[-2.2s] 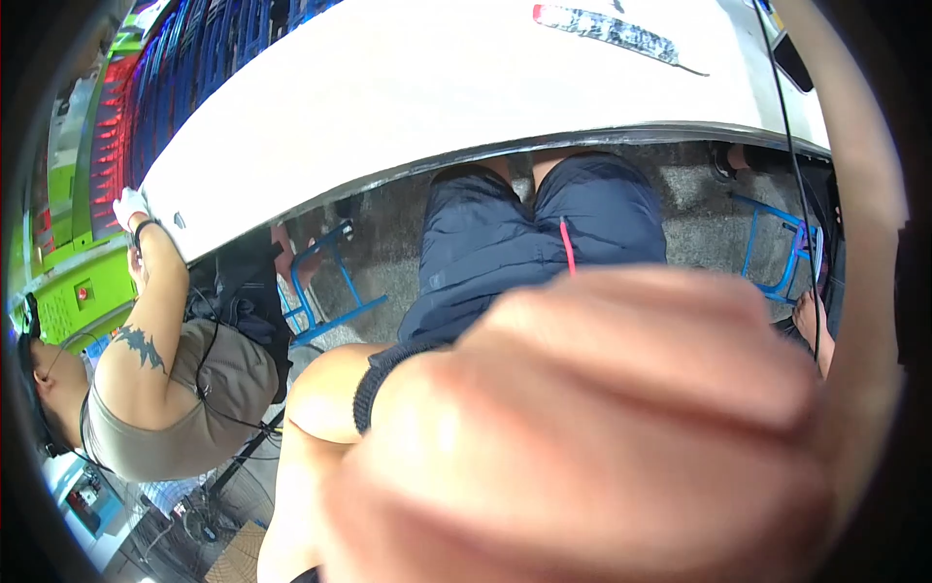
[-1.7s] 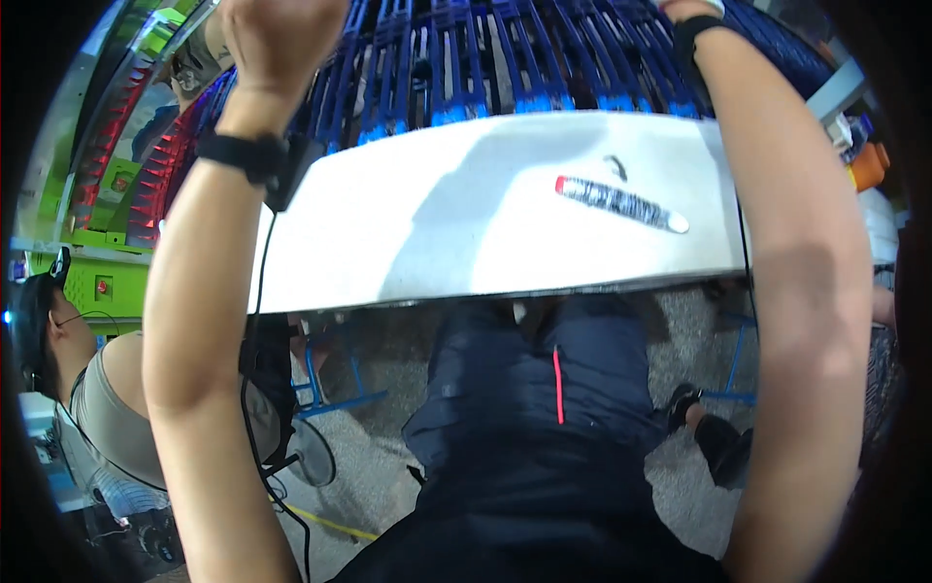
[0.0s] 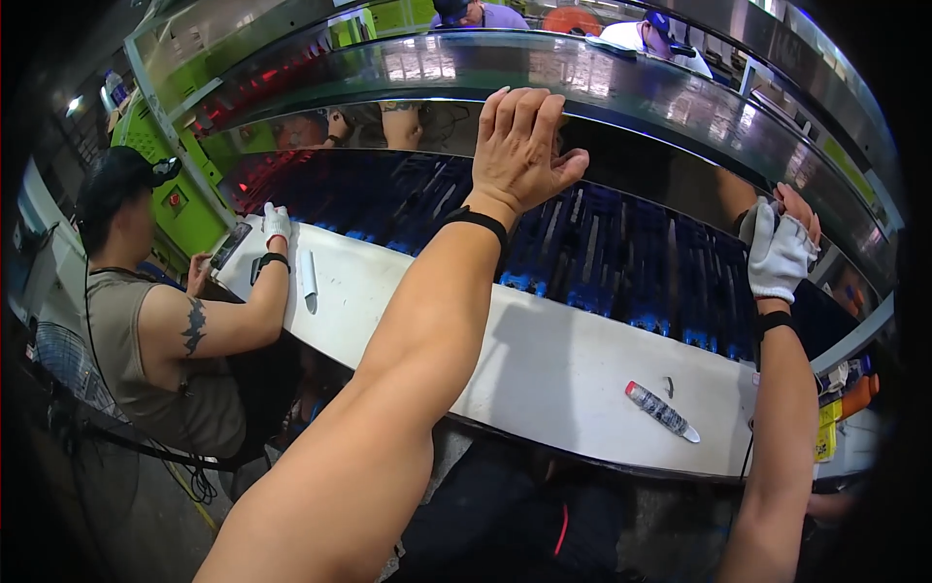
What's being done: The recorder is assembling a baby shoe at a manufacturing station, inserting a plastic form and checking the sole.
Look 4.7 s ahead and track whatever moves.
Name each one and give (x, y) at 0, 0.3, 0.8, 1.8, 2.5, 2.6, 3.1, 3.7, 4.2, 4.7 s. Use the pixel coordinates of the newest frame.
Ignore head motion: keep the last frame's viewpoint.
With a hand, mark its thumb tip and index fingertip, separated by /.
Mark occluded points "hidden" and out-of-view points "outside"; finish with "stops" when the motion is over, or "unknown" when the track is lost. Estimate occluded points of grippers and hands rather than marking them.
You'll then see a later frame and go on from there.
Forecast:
left hand: (583, 153)/(567, 99) (585, 158)/(567, 101) (585, 158)/(566, 101) (582, 150)/(561, 100) (580, 149)/(566, 101) (583, 152)/(566, 102) (567, 142)/(554, 94) (558, 133)/(542, 87) (560, 131)/(543, 84) (556, 128)/(535, 80)

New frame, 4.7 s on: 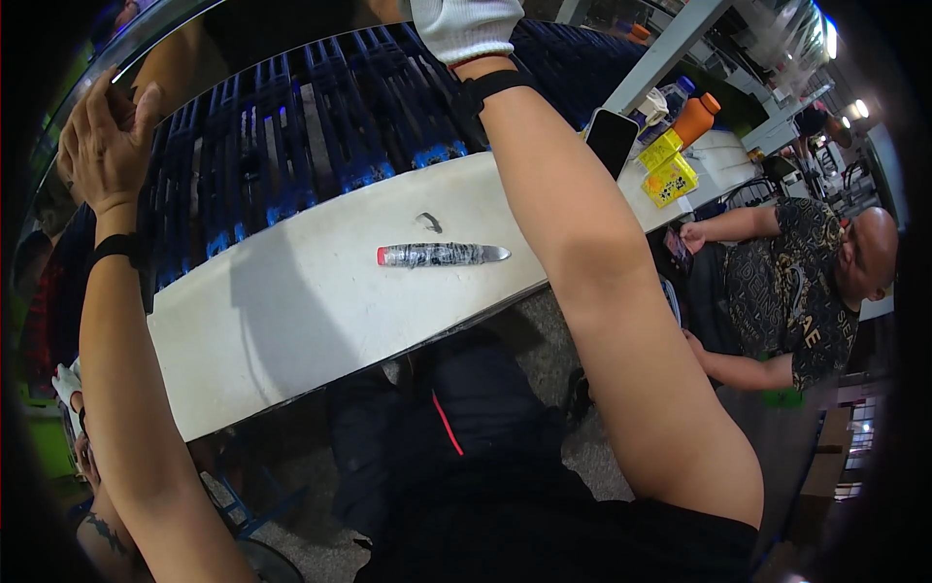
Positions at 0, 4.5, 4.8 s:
left hand: (151, 86)/(114, 66) (179, 56)/(144, 42) (178, 60)/(142, 46)

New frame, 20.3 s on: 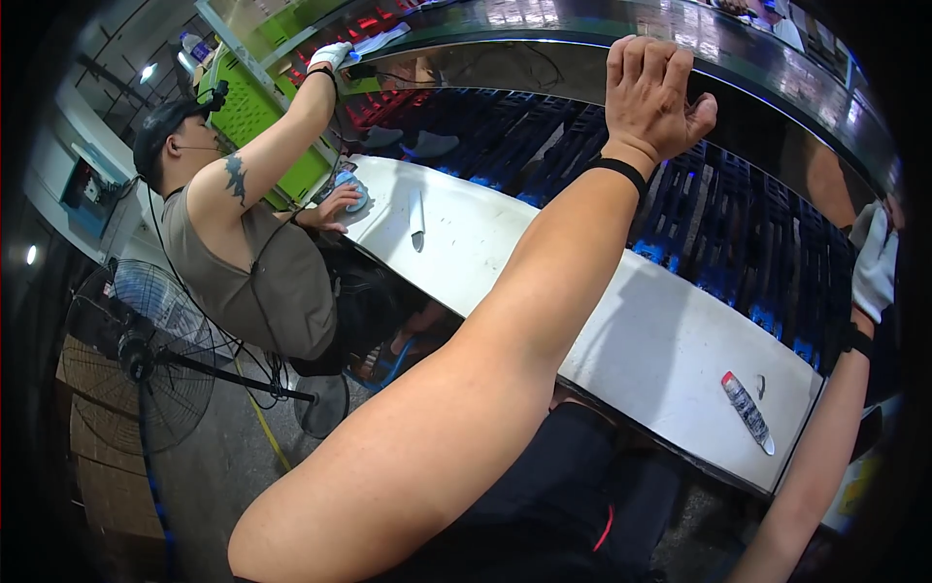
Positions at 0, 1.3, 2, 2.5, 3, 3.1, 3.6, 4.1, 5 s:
left hand: (706, 101)/(689, 58) (707, 101)/(689, 56) (686, 88)/(665, 38) (676, 81)/(660, 35) (666, 74)/(648, 29) (667, 75)/(648, 30) (663, 73)/(646, 30) (675, 80)/(650, 32) (673, 79)/(647, 31)
right hand: (885, 227)/(880, 200) (884, 225)/(881, 200) (871, 202)/(887, 200) (872, 197)/(886, 192) (871, 192)/(884, 184) (871, 194)/(884, 185) (868, 185)/(878, 178) stops

